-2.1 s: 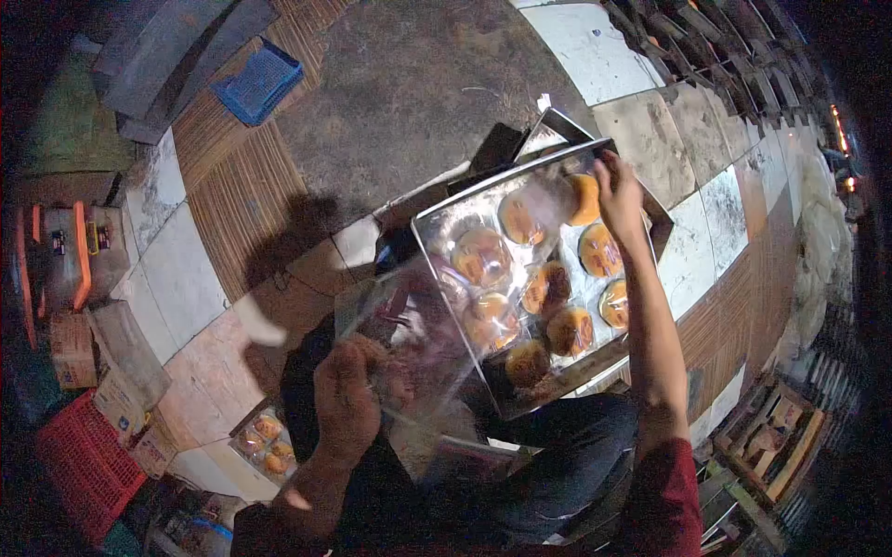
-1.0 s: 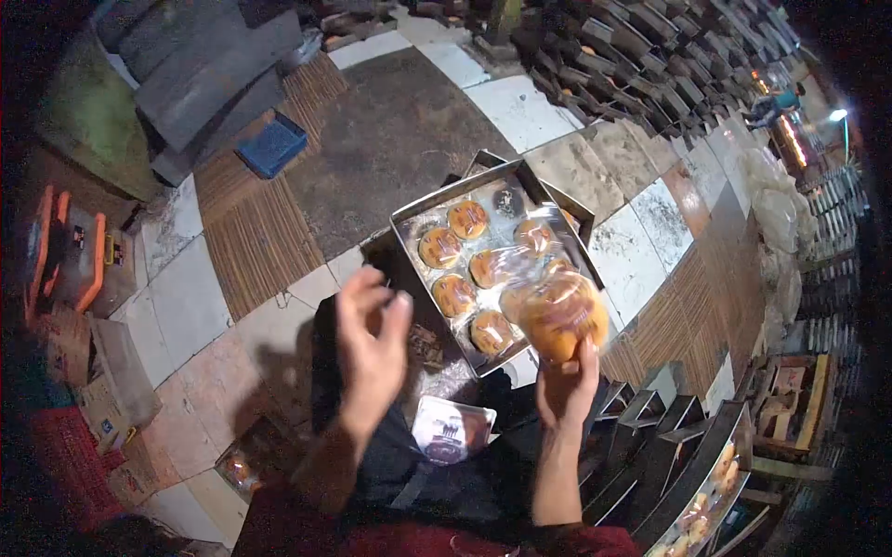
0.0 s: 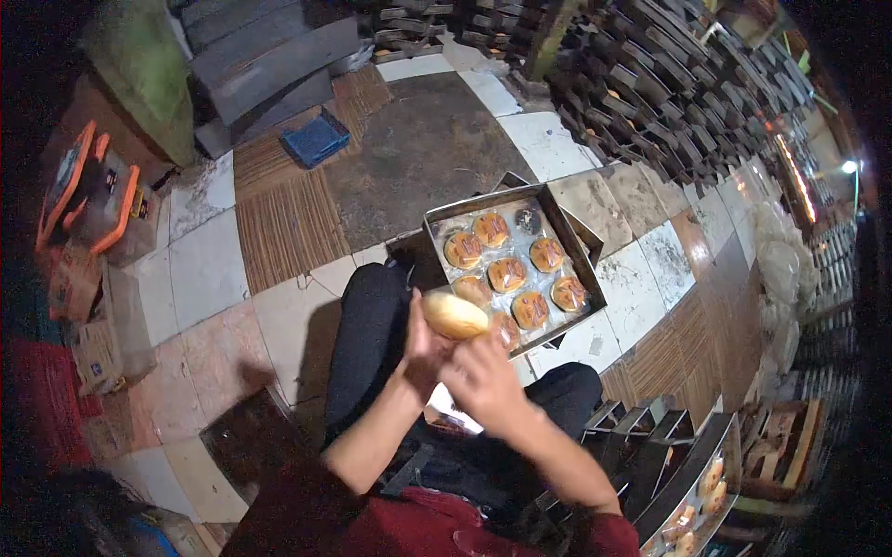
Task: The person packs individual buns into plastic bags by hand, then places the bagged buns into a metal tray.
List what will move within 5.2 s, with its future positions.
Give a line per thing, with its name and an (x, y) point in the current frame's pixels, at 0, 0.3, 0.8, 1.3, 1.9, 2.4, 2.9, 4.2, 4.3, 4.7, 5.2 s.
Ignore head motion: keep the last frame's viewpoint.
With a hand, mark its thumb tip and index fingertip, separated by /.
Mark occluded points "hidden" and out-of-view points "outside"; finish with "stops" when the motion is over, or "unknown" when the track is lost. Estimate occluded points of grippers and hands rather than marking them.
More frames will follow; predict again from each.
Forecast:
metal tray of bagged buns: (513, 270) (513, 270) (513, 270) (513, 270) (513, 270) (513, 270) (508, 271) (750, 411) (739, 480) (689, 533) (689, 533)
round golden bun: (454, 315) (454, 278) (405, 259) (406, 413) (419, 389) (406, 418) (528, 217) hidden hidden hidden hidden
clear printed plastic bag: (457, 317) (447, 288) (410, 271) (406, 402) (422, 383) (406, 418) (528, 217) hidden hidden hidden hidden
left hand: (417, 289)/(462, 295) (344, 278)/(424, 208) (337, 271)/(401, 251) (344, 363)/(352, 352) (418, 348)/(410, 348) (364, 415)/(371, 437) (354, 363)/(358, 349) (393, 365)/(378, 342) (392, 362)/(378, 340) (382, 362)/(365, 342) (446, 388)/(447, 376)
right hand: (450, 388)/(441, 368) (475, 417)/(488, 398) (469, 511)/(476, 471) (418, 404)/(427, 385) (444, 351)/(444, 356) (445, 428)/(453, 428) (572, 246)/(588, 249) outside outside outside (470, 435)/(478, 418)

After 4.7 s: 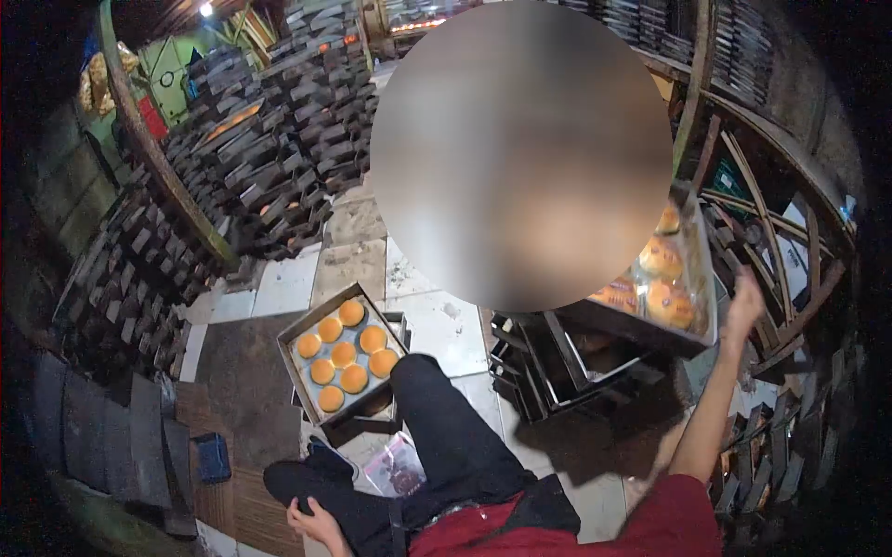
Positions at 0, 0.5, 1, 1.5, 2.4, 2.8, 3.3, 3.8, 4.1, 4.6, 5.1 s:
round golden bun: (330, 398) (330, 398) (330, 398) (330, 398) (330, 398) (328, 402) (289, 366) (299, 399) (267, 417) (291, 455) (238, 461)
clear printed plastic bag: hidden hidden hidden hidden (309, 441) (274, 443) (304, 428) (318, 396) (305, 401) (312, 449) (264, 459)
left hand: (310, 500)/(295, 502) (369, 469)/(364, 464) (344, 471)/(347, 471) (340, 464)/(344, 464) (277, 457)/(281, 455) (244, 457)/(258, 451) (267, 435)/(273, 437) (258, 448)/(252, 449) (300, 450)/(293, 433) (272, 475)/(288, 446) (200, 487)/(207, 456)
right hand: (736, 286)/(734, 280) (404, 469)/(393, 458) (397, 476)/(383, 471) (392, 489)/(386, 471) (270, 394)/(267, 389) (324, 395)/(335, 386) (280, 354)/(280, 366) (305, 411)/(305, 396) (271, 457)/(281, 406) (300, 483)/(289, 482) (295, 492)/(293, 485)

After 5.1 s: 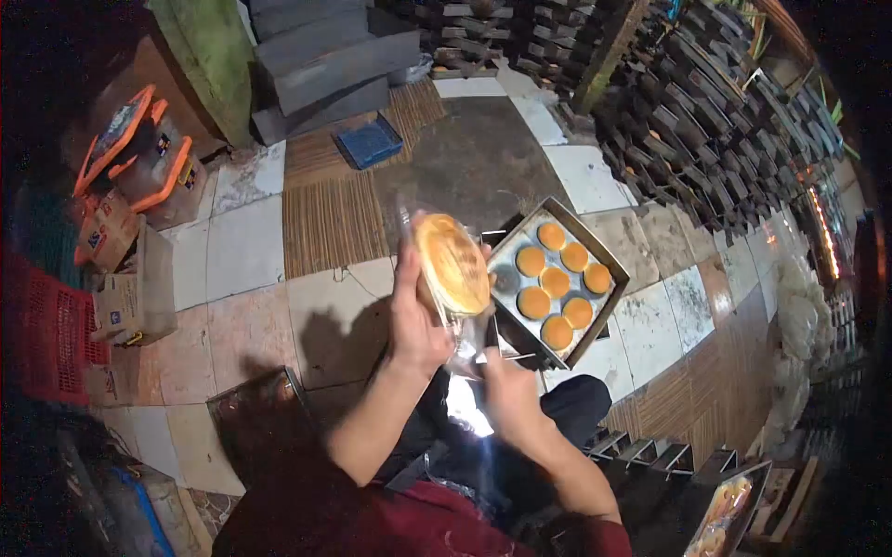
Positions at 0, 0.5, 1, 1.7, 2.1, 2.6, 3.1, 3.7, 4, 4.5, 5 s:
round golden bun: (452, 265) (487, 379) (438, 397) (420, 414) (518, 285) (525, 239) stops
clear printed plastic bag: (452, 278) (482, 373) (448, 396) (419, 416) (518, 285) (525, 239) stops
clear printed plastic bag: hidden hidden hidden hidden hidden hidden hidden hidden (472, 367) (519, 264) (519, 226)
stack of printed plastic bags: (471, 404) (471, 404) (471, 404) (471, 404) (471, 404) (472, 405) (470, 408) (470, 409) (468, 415) (467, 425) (467, 425)
left hand: (395, 243)/(449, 224) (457, 441)/(496, 427) (425, 346)/(421, 346) (386, 396)/(391, 408) (373, 366)/(386, 353) (440, 381)/(448, 376) (435, 382)/(442, 381) (452, 389)/(457, 388) (436, 363)/(472, 394) (518, 235)/(529, 234) (505, 193)/(506, 187)
right hand: (463, 398)/(474, 392) (506, 353)/(516, 325) (459, 357)/(459, 360) (455, 422)/(475, 409) (545, 298)/(569, 283) (455, 424)/(476, 413) (464, 421)/(472, 406) (460, 436)/(465, 426) (494, 378)/(499, 376) (542, 272)/(542, 258) (553, 224)/(548, 229)

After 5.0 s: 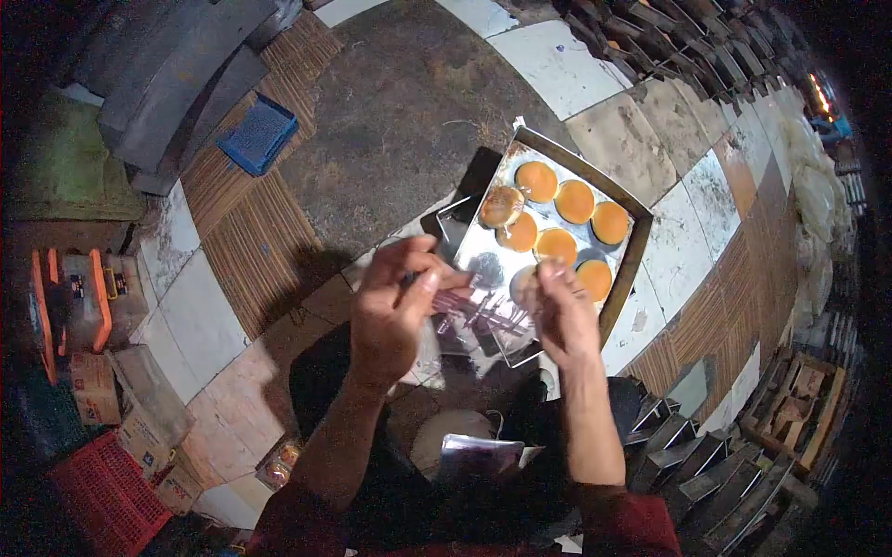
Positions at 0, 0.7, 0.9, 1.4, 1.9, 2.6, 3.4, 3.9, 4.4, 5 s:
round golden bun: (502, 207) (508, 211) (502, 226) (478, 271) (486, 275) stops
round golden bun: (517, 231) (517, 231) (517, 231) (517, 231) (519, 229) (626, 233) (520, 546) (489, 446) (455, 499) (439, 454)
clear printed plastic bag: (502, 207) (508, 211) (502, 226) (478, 271) (486, 275) stops
clear printed plastic bag: (481, 317) (454, 185) (452, 171) (469, 165) (474, 184) (547, 263) (510, 467) (490, 410) (458, 422) (460, 414)
left hand: (434, 278)/(434, 250) (347, 177)/(386, 224) (345, 160)/(393, 204) (373, 147)/(418, 192) (387, 161)/(430, 204) (499, 279)/(503, 284) outside/(515, 545) (427, 518)/(502, 497) outside outside
right hand: (547, 270)/(537, 267) (507, 207)/(532, 219) (517, 245)/(516, 219) (459, 278)/(493, 259) (516, 220)/(529, 208) (645, 226)/(628, 213) outside outside outside outside

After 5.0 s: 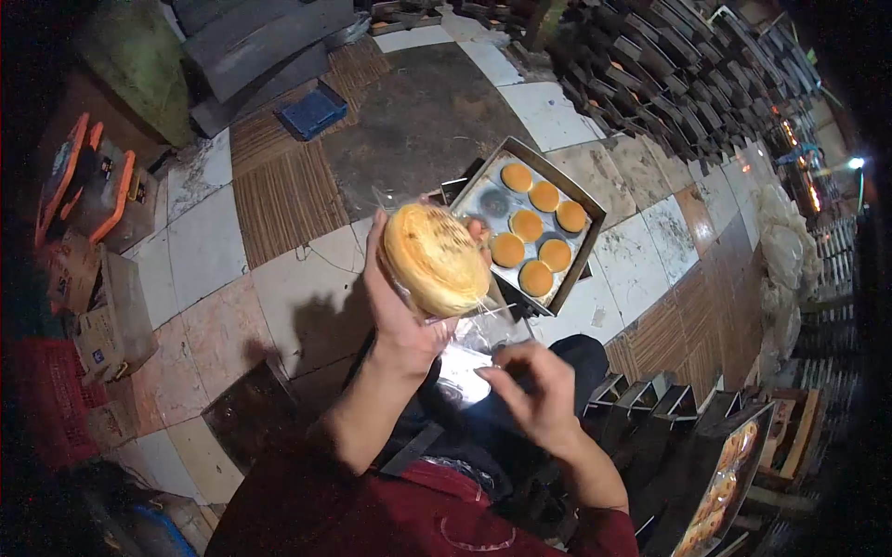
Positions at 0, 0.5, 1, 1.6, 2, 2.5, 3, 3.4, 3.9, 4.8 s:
round golden bun: (435, 259) (540, 311) (421, 376) (431, 326) (412, 377) (490, 199) stops
clear printed plastic bag: (446, 278) (541, 313) (428, 361) (431, 328) (412, 379) (490, 199) stops
clear printed plastic bag: hidden hidden hidden hidden hidden hidden hidden (449, 364) (455, 249) (414, 160)
left hand: (376, 218)/(435, 202) (492, 372)/(525, 359) (403, 325)/(396, 324) (386, 316)/(375, 333) (377, 347)/(387, 349) (370, 309)/(385, 312) (399, 284)/(412, 283) (409, 316)/(422, 324) (442, 236)/(444, 240) (428, 176)/(427, 193)
right hand: (485, 376)/(499, 364) (529, 359)/(572, 272) (443, 331)/(444, 332) (485, 320)/(481, 345) (423, 386)/(436, 344) (469, 352)/(469, 329) (454, 388)/(452, 377) (472, 370)/(480, 368) (527, 286)/(497, 263) (518, 193)/(525, 189)

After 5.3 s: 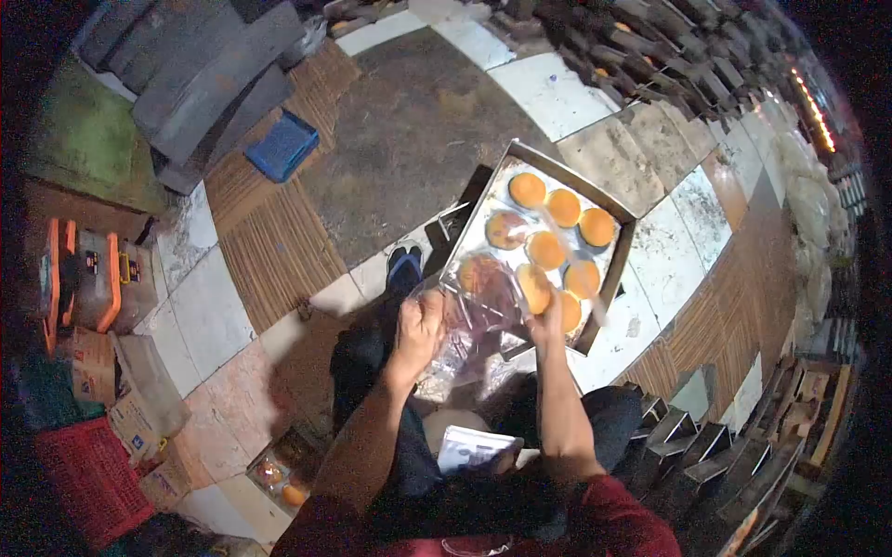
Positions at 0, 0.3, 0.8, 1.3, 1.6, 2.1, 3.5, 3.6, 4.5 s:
round golden bun: (534, 288) (602, 379) (558, 518) outside outside (428, 545) (410, 510) (413, 505) (419, 520)
clear printed plastic bag: (477, 317) (487, 387) (481, 525) outside outside (428, 556) (411, 498) (412, 497) (426, 515)
left hand: (430, 289)/(446, 312) (477, 350)/(471, 349) (479, 510)/(483, 498) outside/(421, 508) outside/(446, 544) outside/(446, 489) (366, 498)/(350, 483) (385, 482)/(378, 476) (385, 497)/(385, 492)
right hand: (549, 280)/(536, 271) (641, 373)/(623, 337) (560, 535)/(580, 482) outside outside outside (445, 483)/(440, 477) (438, 470)/(437, 471) (561, 458)/(526, 430)

